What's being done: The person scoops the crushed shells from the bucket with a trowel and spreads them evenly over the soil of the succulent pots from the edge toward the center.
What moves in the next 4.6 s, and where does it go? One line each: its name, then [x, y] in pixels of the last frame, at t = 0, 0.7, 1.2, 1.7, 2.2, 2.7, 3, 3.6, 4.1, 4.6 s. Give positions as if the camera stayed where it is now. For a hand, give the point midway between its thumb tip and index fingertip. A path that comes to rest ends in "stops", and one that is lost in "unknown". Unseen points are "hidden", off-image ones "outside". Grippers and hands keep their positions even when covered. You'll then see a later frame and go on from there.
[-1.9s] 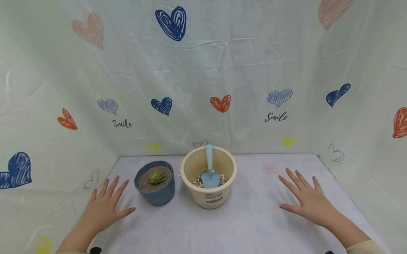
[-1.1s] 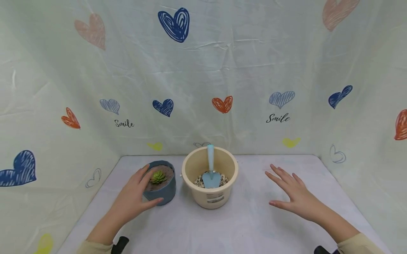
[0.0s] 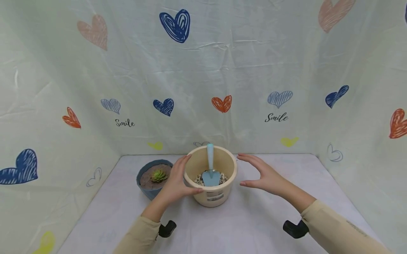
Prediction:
light blue trowel: [211, 169] [211, 169] [211, 169] [211, 168] [214, 169] [217, 169] [219, 165] [220, 160] [219, 162] [210, 165]
right hand: [237, 171] [218, 159] [210, 156] [207, 153] [213, 158] [218, 162] [222, 157] [223, 155] [221, 156] [212, 161]

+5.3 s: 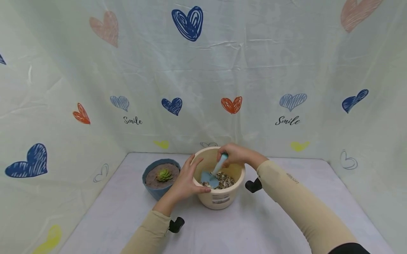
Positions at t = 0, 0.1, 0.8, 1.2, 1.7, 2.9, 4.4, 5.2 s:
light blue trowel: [214, 172] [214, 173] [216, 175] [217, 176] [217, 175] [226, 172] [240, 166] [232, 163]
beige bucket of crushed shells: [218, 179] [218, 179] [218, 179] [218, 179] [218, 179] [218, 179] [228, 175] [228, 175]
left hand: [205, 174] [205, 174] [205, 174] [205, 173] [205, 173] [205, 173] [218, 170] [200, 170]
right hand: [220, 166] [220, 167] [220, 169] [219, 170] [219, 167] [237, 161] [257, 157] [250, 154]

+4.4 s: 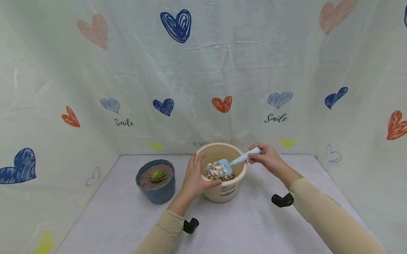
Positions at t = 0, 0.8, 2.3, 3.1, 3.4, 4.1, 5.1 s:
light blue trowel: [231, 164] [224, 161] [197, 163] [193, 164] [192, 166] [187, 169] [182, 176]
blue succulent pot: [156, 181] [156, 181] [158, 182] [171, 185] [174, 186] stops
left hand: [211, 169] [193, 169] [149, 177] [163, 181] [166, 181] [165, 185] [162, 187]
right hand: [248, 154] [241, 151] [216, 151] [210, 152] [206, 154] [200, 157] [193, 162]

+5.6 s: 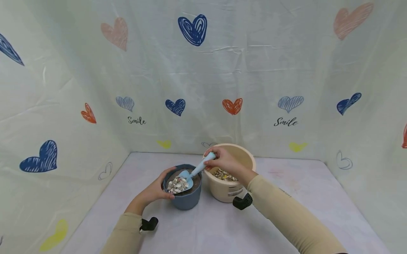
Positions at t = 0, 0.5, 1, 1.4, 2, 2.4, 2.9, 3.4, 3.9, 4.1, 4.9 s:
right hand: [202, 161] [200, 160] [199, 157] [198, 155] [196, 153] stops

